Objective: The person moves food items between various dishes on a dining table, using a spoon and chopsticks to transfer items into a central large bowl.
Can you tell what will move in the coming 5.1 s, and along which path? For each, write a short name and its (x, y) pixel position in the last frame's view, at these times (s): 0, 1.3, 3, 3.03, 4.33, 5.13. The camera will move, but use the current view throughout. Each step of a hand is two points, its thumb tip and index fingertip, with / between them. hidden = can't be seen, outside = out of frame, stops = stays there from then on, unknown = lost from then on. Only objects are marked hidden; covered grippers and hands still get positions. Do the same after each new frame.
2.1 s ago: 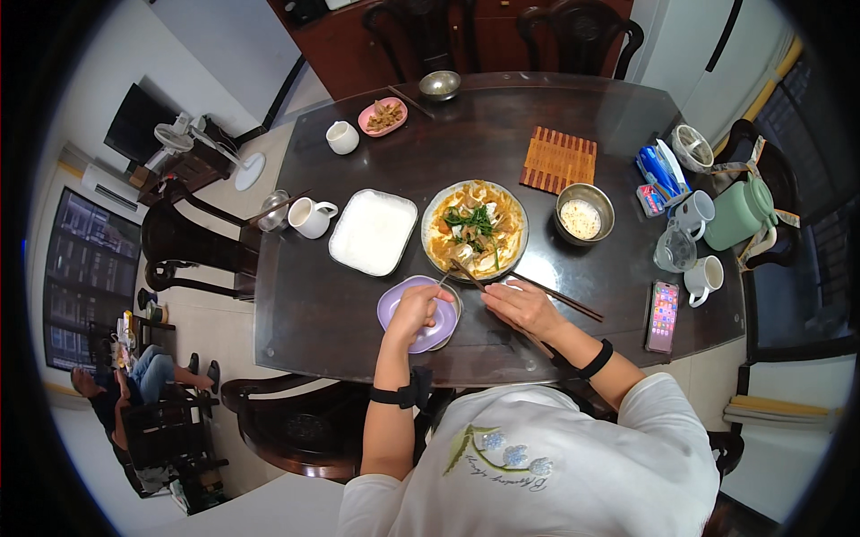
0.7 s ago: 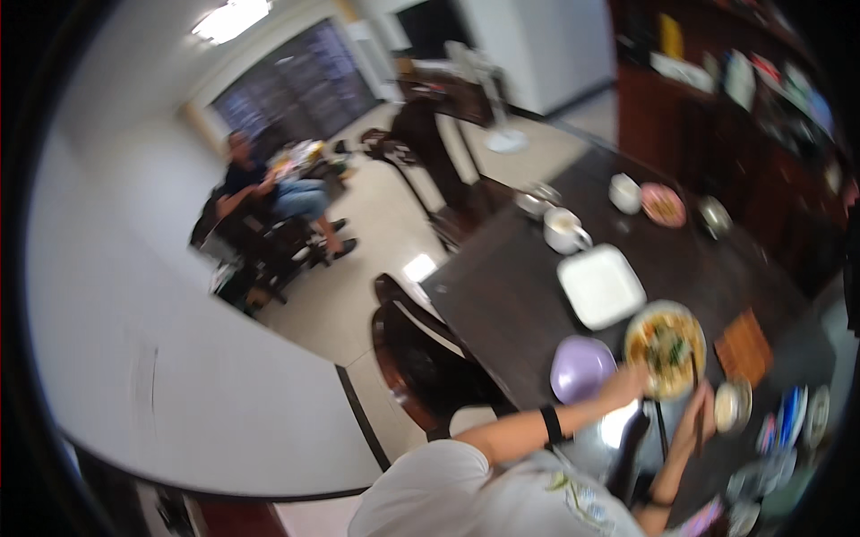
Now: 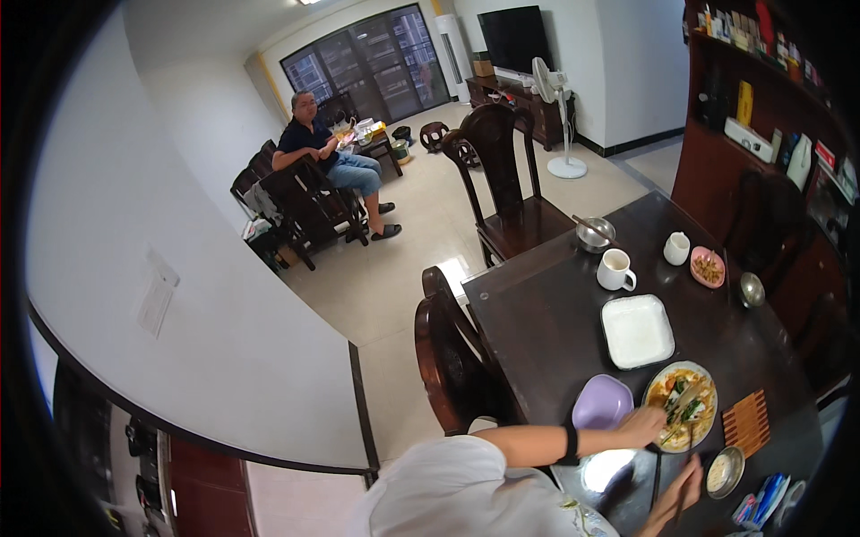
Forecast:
metal spoon: (676, 407) (687, 429) (671, 401) (671, 398) (668, 406) (673, 408)
pair of brown chopsticks: (685, 481) (730, 421) (700, 463) (700, 459) (698, 471) (708, 463)
left hand: (664, 410)/(657, 414) (670, 443)/(661, 454) (659, 408)/(651, 415) (658, 407)/(650, 414) (657, 417)/(645, 422) (663, 413)/(645, 421)
right hand: (698, 455)/(699, 449) (737, 399)/(733, 398) (711, 447)/(705, 442) (713, 446)/(706, 442) (708, 458)/(701, 454) (721, 448)/(713, 445)

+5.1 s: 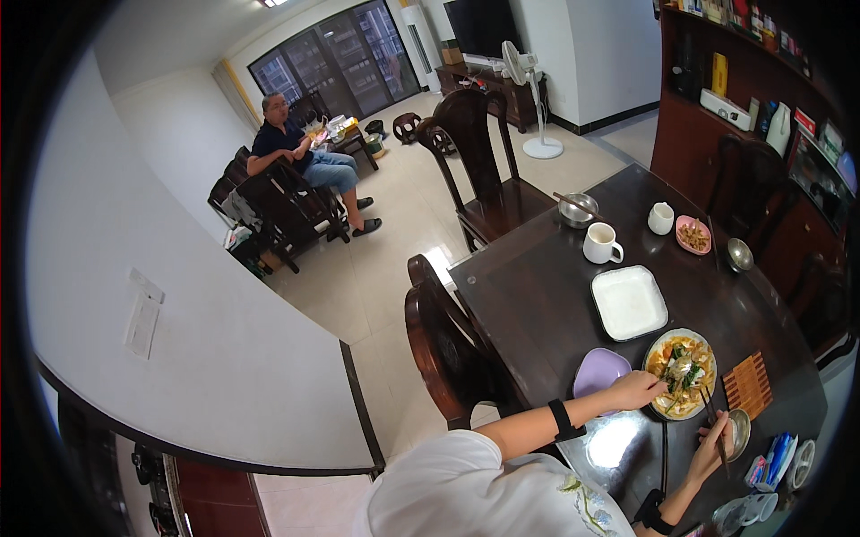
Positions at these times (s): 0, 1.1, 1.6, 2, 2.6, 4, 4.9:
metal spoon: (673, 376) (672, 375) (661, 381) (651, 386) (651, 388) (649, 357) (613, 323)
pair of brown chopsticks: (715, 428) (702, 435) (704, 443) (678, 440) (661, 437) (690, 456) (687, 454)
left hand: (664, 381)/(647, 391) (661, 381)/(648, 389) (644, 389)/(650, 392) (653, 383)/(637, 399) (648, 385)/(633, 397) (641, 363)/(625, 378) (615, 326)/(595, 338)
right hand: (726, 412)/(718, 410) (707, 423)/(708, 414) (710, 424)/(710, 415) (678, 430)/(688, 422) (662, 430)/(668, 427) (697, 443)/(693, 440) (693, 442)/(691, 441)

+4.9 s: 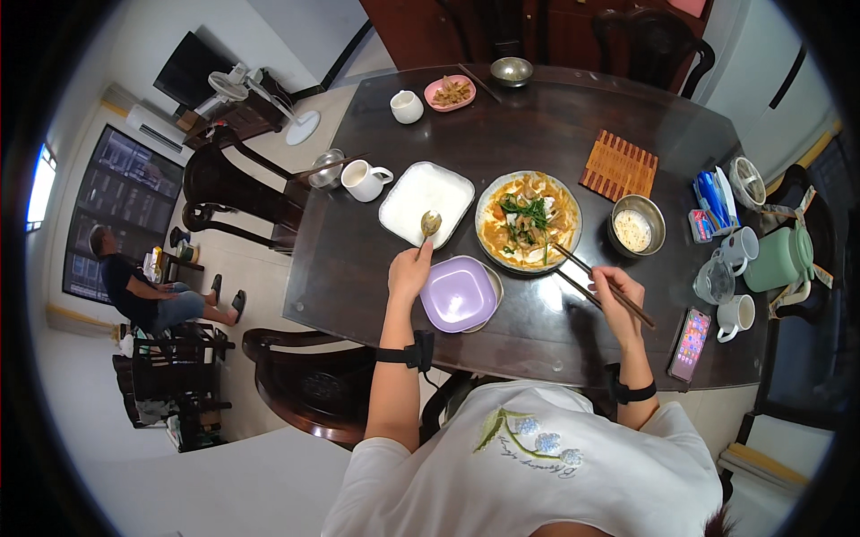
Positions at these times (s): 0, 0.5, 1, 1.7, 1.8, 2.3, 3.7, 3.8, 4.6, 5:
pair of brown chopsticks: (602, 283) (604, 273) (610, 277) (605, 268) (603, 266) (599, 266) (597, 272) (601, 272) (598, 264) (606, 265)
left hand: (426, 238)/(421, 262) (425, 251)/(418, 271) (425, 246)/(422, 266) (419, 242)/(409, 247) (416, 243)/(404, 246) (422, 277)/(415, 278) (443, 114)/(443, 125) (441, 114)/(442, 126) (436, 115)/(439, 117) (424, 105)/(433, 105)
right hand: (597, 270)/(595, 268) (601, 260)/(595, 255) (606, 264)/(603, 263) (614, 258)/(603, 256) (611, 257)/(600, 254) (608, 256)/(598, 254) (601, 265)/(596, 265) (603, 266)/(597, 266) (603, 261)/(599, 260) (611, 257)/(606, 259)

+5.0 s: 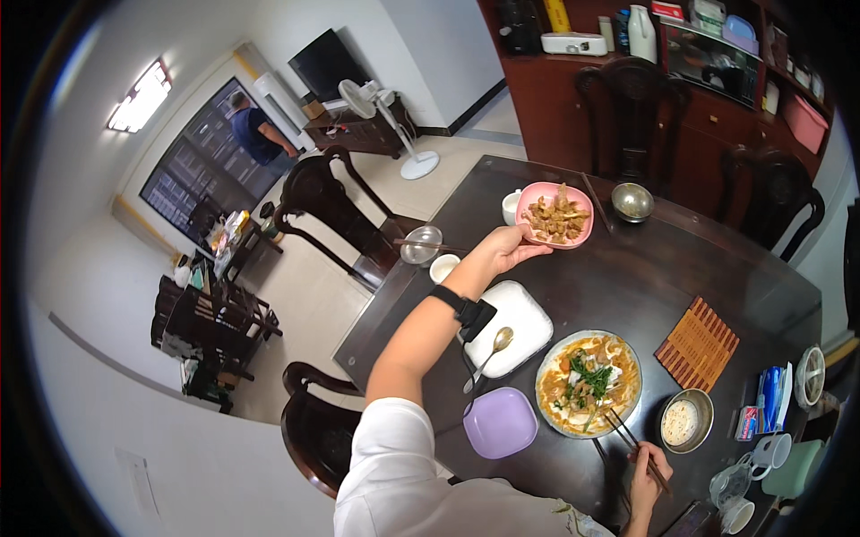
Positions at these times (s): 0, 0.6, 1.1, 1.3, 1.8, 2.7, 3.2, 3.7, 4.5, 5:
pink dish: (555, 216) (544, 341) (559, 391) (564, 390) (564, 366) (563, 354) (568, 356) stops
pair of brown chopsticks: (638, 450) (643, 446) (609, 472) (566, 453) (584, 442) (589, 438) (607, 422) (612, 423) (612, 424) (602, 431)
left hand: (534, 227)/(543, 227) (498, 350)/(518, 345) (529, 401)/(544, 393) (536, 400)/(551, 394) (538, 377)/(545, 361) (533, 364)/(537, 345) (535, 370)/(540, 349) stops
right hand: (645, 445)/(641, 444) (653, 441)/(649, 435) (599, 452)/(597, 437) (566, 446)/(567, 434) (584, 433)/(587, 420) (589, 429)/(593, 421) (614, 410)/(614, 409) (618, 409)/(618, 407) (617, 413)/(611, 408) (606, 421)/(603, 414)

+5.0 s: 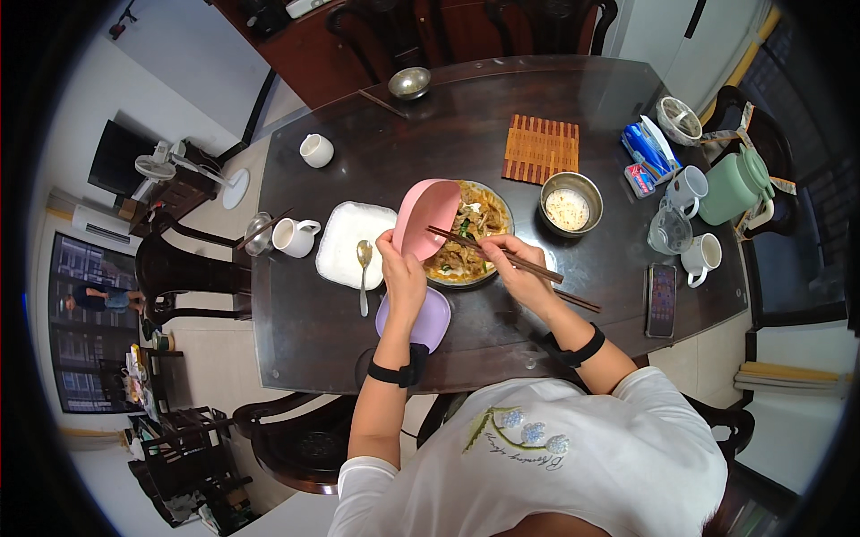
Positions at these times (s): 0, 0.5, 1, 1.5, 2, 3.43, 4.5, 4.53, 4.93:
pink dish: (426, 220) (434, 218) (427, 220) (396, 297) (408, 313) stops
pair of brown chopsticks: (494, 254) (497, 256) (506, 266) (550, 256) (557, 270) (562, 288) (549, 276) stops
pair of brown chopsticks: (261, 231) (261, 231) (261, 231) (261, 231) (261, 231) (261, 231) (261, 231) (261, 231) (240, 241)
left hand: (405, 251)/(396, 228) (411, 249)/(403, 226) (406, 252)/(395, 229) (365, 307)/(366, 287) (377, 318)/(383, 306) (338, 310)/(334, 319) (267, 237)/(262, 220) (269, 237)/(264, 220) (251, 224)/(249, 216)
right hand: (489, 241)/(484, 240) (489, 242)/(486, 239) (491, 252)/(491, 247) (558, 247)/(546, 244) (559, 263)/(552, 257) (590, 275)/(576, 281) (579, 286)/(571, 299) (580, 286)/(572, 300) (585, 261)/(585, 281)

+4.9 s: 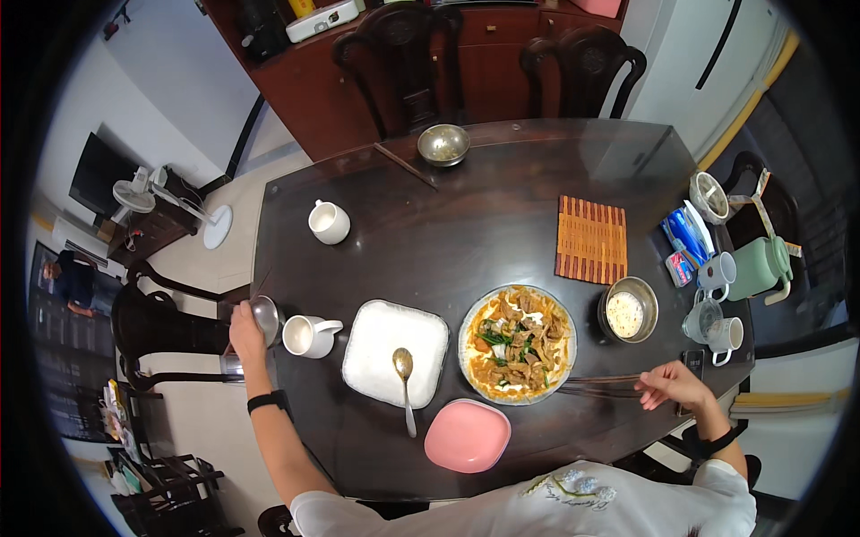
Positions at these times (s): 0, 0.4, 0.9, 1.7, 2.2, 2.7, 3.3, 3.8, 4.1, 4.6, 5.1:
pair of brown chopsticks: (239, 333) (326, 253) (416, 196) (448, 214) (439, 219) (427, 179) (547, 389) (615, 358) (604, 366) (598, 365) (591, 373)
pair of brown chopsticks: (406, 166) (406, 166) (406, 166) (443, 199) (438, 220) (426, 195) (543, 403) (619, 367) (607, 373) (601, 371) (595, 378)
left hand: (250, 310)/(247, 299) (336, 244)/(327, 246) (415, 190)/(421, 184) (448, 207)/(451, 203) (438, 215)/(438, 214) (438, 199)/(426, 192) (553, 374)/(557, 372) (348, 427)/(356, 411) (370, 402)/(376, 411) (418, 406)/(421, 415) (402, 409)/(411, 407)
right hand: (644, 371)/(640, 386) (618, 379)/(611, 389) (648, 378)/(639, 383) (646, 372)/(639, 373) (648, 374)/(641, 375) (643, 376)/(637, 375) (559, 430)/(550, 377) (635, 373)/(630, 361) (623, 374)/(622, 359) (621, 377)/(624, 360) (617, 371)/(621, 354)

